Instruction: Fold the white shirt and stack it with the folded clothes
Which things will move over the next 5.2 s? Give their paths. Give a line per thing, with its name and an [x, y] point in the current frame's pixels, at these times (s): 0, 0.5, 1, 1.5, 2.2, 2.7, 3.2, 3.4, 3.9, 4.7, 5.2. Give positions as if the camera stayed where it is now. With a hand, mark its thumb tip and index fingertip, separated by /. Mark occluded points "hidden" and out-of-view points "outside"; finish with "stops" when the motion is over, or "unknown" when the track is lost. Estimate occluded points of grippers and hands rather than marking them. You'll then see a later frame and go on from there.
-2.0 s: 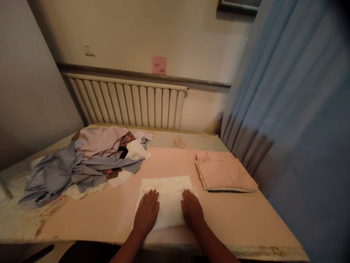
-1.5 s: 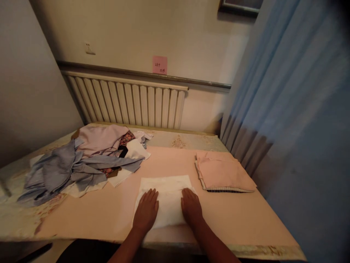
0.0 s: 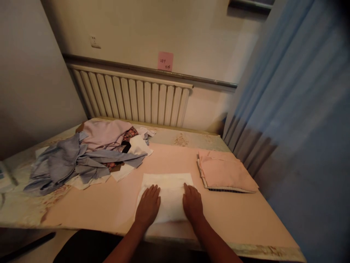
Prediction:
left hand: [159, 197]/[161, 189] [158, 199]/[160, 190] [159, 195]/[162, 187] [149, 187]/[152, 187] [149, 182]/[149, 185] [156, 186]/[156, 188] [156, 181]/[155, 184] [156, 181]/[155, 184] [154, 181]/[155, 184] [167, 185]/[167, 186] [167, 179]/[165, 182]

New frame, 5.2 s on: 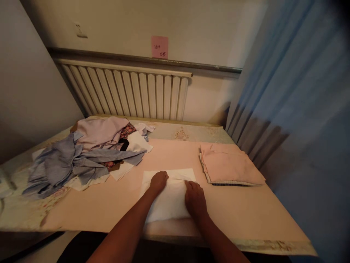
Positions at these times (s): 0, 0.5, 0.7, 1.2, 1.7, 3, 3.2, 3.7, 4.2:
left hand: [167, 176]/[166, 179] [167, 179]/[166, 180] [166, 179]/[167, 181] [165, 186]/[167, 187] [166, 188]/[168, 186] stops
right hand: [190, 191]/[185, 182] [189, 192]/[185, 182] [189, 191]/[185, 182] [190, 192]/[186, 183] [186, 193]/[182, 185] stops

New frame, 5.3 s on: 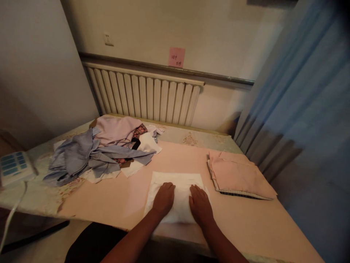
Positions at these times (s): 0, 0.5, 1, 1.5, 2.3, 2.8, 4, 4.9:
left hand: [173, 192]/[176, 190] [153, 176]/[154, 181] [157, 179]/[159, 178] [157, 180]/[161, 176] [156, 180]/[157, 180] [154, 180]/[153, 179] [156, 184]/[153, 174] [156, 183]/[154, 175]

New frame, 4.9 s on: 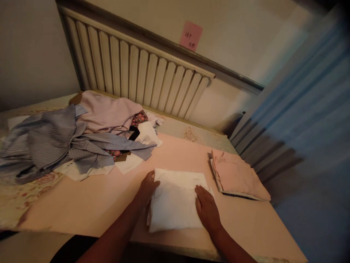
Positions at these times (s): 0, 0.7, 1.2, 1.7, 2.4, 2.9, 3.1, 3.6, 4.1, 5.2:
folded white shirt: [177, 199] [177, 199] [177, 199] [179, 200] [184, 203] [222, 179] [244, 170] [248, 168] [240, 173] [244, 173]
left hand: [160, 182]/[156, 171] [157, 182]/[157, 173] [158, 182]/[158, 173] [158, 182]/[158, 173] [165, 192]/[162, 188] [207, 168]/[200, 160] [230, 161]/[226, 154] [236, 160]/[234, 155] [228, 167]/[226, 163] [241, 164]/[239, 158]
right hand: [198, 199]/[194, 188] [198, 199]/[194, 189] [198, 199]/[194, 189] [213, 201]/[213, 191] [215, 201]/[211, 202] [254, 185]/[244, 179] [271, 174]/[263, 169] [269, 173]/[265, 168] [261, 175]/[258, 172] [247, 163]/[245, 157]

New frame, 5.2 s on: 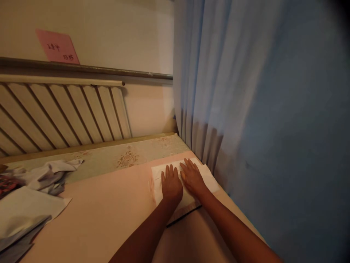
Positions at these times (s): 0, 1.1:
left hand: [176, 177]/[176, 168] [181, 188]/[177, 177]
right hand: [182, 173]/[180, 164] [190, 182]/[186, 174]

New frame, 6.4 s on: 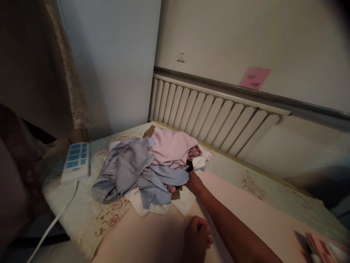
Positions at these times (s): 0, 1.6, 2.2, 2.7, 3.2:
blue striped shirt: [137, 172] [152, 176] [193, 229] [225, 254] [224, 256]
left hand: [206, 228]/[207, 227] [203, 222]/[203, 224] [205, 233]/[208, 229] [230, 256]/[233, 260] [229, 248]/[232, 251]
right hand: [185, 183]/[184, 171] [179, 168]/[173, 166] [283, 248]/[271, 236] unknown

